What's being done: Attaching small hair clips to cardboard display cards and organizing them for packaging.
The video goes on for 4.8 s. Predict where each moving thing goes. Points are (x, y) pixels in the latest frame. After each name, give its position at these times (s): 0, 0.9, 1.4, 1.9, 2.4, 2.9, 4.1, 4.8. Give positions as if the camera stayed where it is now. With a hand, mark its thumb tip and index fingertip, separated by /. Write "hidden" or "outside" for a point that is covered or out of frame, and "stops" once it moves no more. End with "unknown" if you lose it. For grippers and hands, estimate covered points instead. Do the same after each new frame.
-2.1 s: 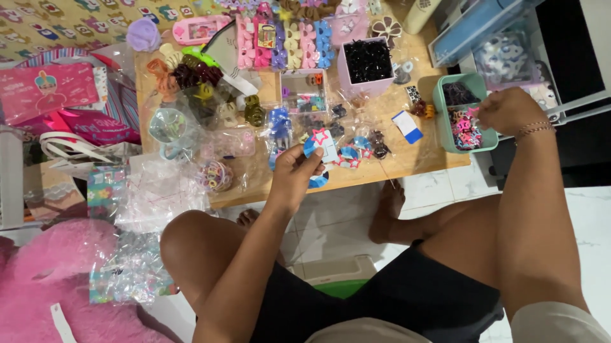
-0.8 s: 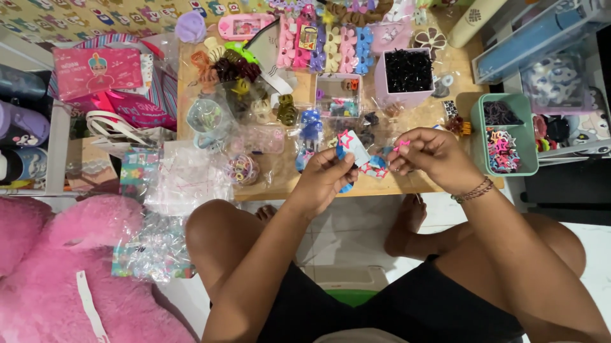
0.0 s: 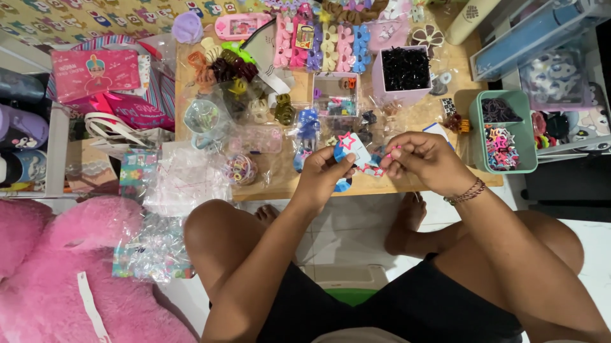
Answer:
pink star hair clip: (395, 153) (411, 137) (379, 153) (375, 165) (371, 170) (365, 167) (367, 165) (369, 160)
left hand: (353, 155)/(351, 162) (354, 156)/(354, 163) (358, 158)/(354, 156) (360, 156)/(358, 160) (363, 165)/(358, 168) (361, 162)/(356, 167) (360, 165)/(357, 169) (364, 161)/(363, 165)
right hand: (394, 152)/(386, 152) (410, 132)/(406, 132) (378, 158)/(377, 151) (376, 166)/(378, 153) (373, 171)/(378, 162) (369, 168)/(374, 155) (369, 165)/(371, 157) (370, 161)/(371, 159)

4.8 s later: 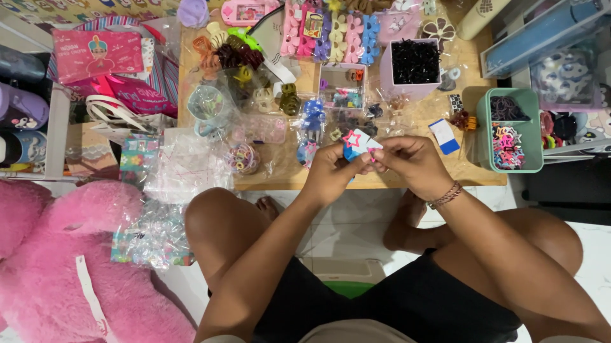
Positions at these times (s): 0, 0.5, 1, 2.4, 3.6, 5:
blue and white display card with a pink star clip: (361, 145) (359, 150) (359, 152) (367, 158) (387, 134) (385, 114)
pink star hair clip: (373, 152) (372, 154) (373, 159) (381, 159) (375, 137) (373, 115)
left hand: (369, 154)/(368, 157) (371, 159)/(372, 163) (373, 162)/(371, 165) (366, 163)/(360, 157) (282, 123)/(288, 131) (274, 157)/(280, 156)
right hand: (375, 154)/(375, 152) (375, 153)/(375, 157) (376, 154)/(377, 165) (373, 171)/(377, 156) (395, 139)/(397, 144) (400, 114)/(399, 121)

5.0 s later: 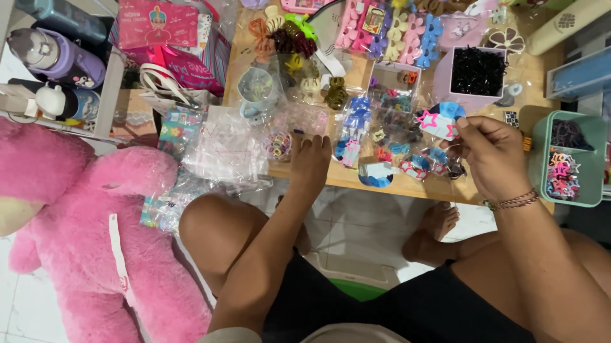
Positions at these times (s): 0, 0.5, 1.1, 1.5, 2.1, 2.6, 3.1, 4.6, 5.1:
blue and white display card with a pink star clip: (442, 121) (426, 131) (449, 136) (440, 139) (431, 151) (417, 156) (411, 165) (405, 169) (403, 171)
pink star hair clip: (429, 120) (414, 132) (440, 130) (432, 132) (435, 142) (419, 147) (410, 158) (406, 161) (401, 161)
small clear plastic bag: (304, 129) (305, 129) (369, 158) (391, 154) (395, 172) (399, 182) stops
left hand: (313, 147)/(319, 148) (305, 149)/(317, 142) (357, 142)/(373, 131) (388, 153)/(390, 134) (401, 177)/(396, 146) (402, 186)/(404, 156) (402, 183)/(409, 161) (393, 164)/(399, 155) (395, 168)/(403, 157)
right hand: (460, 123)/(456, 130) (442, 132)/(439, 138) (463, 143)/(465, 141) (450, 149)/(453, 142) (434, 160)/(440, 156) (427, 163)/(427, 166) (421, 175)/(420, 168) (422, 173)/(426, 167) (417, 166)/(419, 158)

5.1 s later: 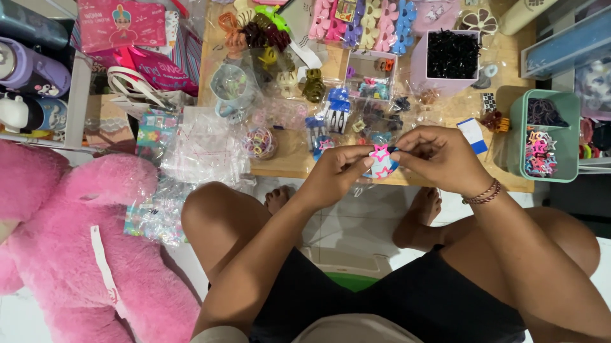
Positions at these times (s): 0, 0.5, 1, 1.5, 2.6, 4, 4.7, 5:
blue and white display card with a pink star clip: (383, 162) (384, 162) (385, 160) (387, 153) (379, 163) (382, 163) (405, 156) (395, 179)
pink star hair clip: (380, 152) (380, 151) (379, 151) (382, 142) (368, 160) (367, 161) (391, 155) (383, 173)
small clear plastic bag: (376, 174) (378, 170) (377, 173) (374, 167) (379, 168) (383, 164) (408, 148) (400, 169)
left hand: (374, 160)/(382, 148) (373, 155)/(375, 145) (369, 151)/(377, 146) (361, 148)/(373, 139) (381, 166)/(384, 138) (385, 173)/(379, 125) (366, 162)/(364, 127) (396, 189)/(401, 173)
right hand: (396, 156)/(398, 148) (397, 156)/(397, 147) (397, 152)/(393, 144) (401, 149)/(401, 141) (387, 156)/(390, 147) (402, 155)/(401, 144) (435, 140)/(435, 143) (423, 151)/(415, 148)

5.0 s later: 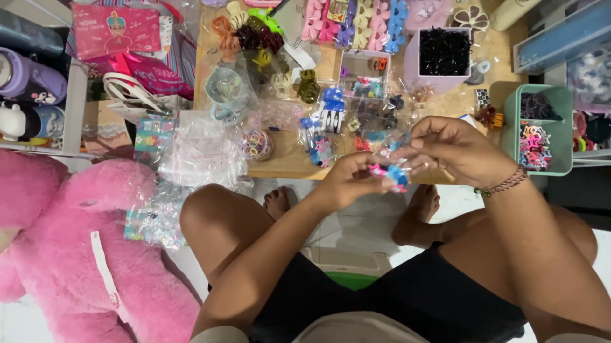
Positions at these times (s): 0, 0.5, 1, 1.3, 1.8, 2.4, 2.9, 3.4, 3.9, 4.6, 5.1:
blue and white display card with a pink star clip: (390, 176) (375, 158) (416, 150) (425, 146) (414, 151) (444, 163) stops
pink star hair clip: (377, 171) (362, 154) (405, 146) hidden hidden hidden hidden hidden hidden hidden hidden
small clear plastic bag: (393, 166) (381, 153) (414, 143) (421, 141) (413, 146) (444, 160) stops
left hand: (391, 186)/(395, 169) (377, 160)/(369, 152) (363, 141)/(358, 132) (339, 129)/(337, 127) (332, 129)/(333, 127) (341, 128)/(343, 131) (340, 127)/(344, 132) (347, 128)/(347, 125) (346, 130)/(348, 128) (348, 132)/(352, 130) (353, 141)/(356, 136)
right hand: (416, 148)/(408, 145) (410, 161)/(406, 118) (443, 143)/(451, 114) (439, 159)/(432, 141) (426, 151)/(427, 145) (469, 156)/(465, 152) (514, 141)/(505, 127) (548, 143)/(549, 136) (540, 137)/(538, 134) (553, 136)/(546, 137) (528, 123)/(535, 145)

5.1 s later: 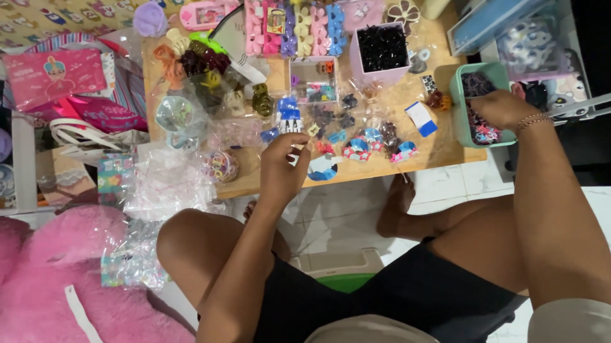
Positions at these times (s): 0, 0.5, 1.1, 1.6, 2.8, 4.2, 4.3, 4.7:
blue and white display card: (323, 169) (331, 167) (323, 168) (318, 164) (313, 144) (322, 143) (319, 142) (316, 141)
pink star hair clip: hidden hidden hidden hidden (477, 99) (321, 143) (318, 141) (314, 140)
pink star hair clip: hidden hidden hidden hidden (509, 95) (436, 96) (433, 94) (403, 99)
left hand: (308, 146)/(311, 141) (333, 172)/(327, 151) (323, 157)/(320, 157) (315, 153)/(307, 166) (307, 144)/(298, 132) (320, 143)/(308, 135) (318, 142)/(314, 142) (310, 143)/(309, 141)
right hand: (472, 101)/(482, 120) (473, 118)/(469, 104) (474, 114)/(469, 111) (480, 106)/(472, 113) (482, 98)/(484, 110) (429, 99)/(425, 89) (426, 99)/(422, 103) (410, 96)/(394, 92)

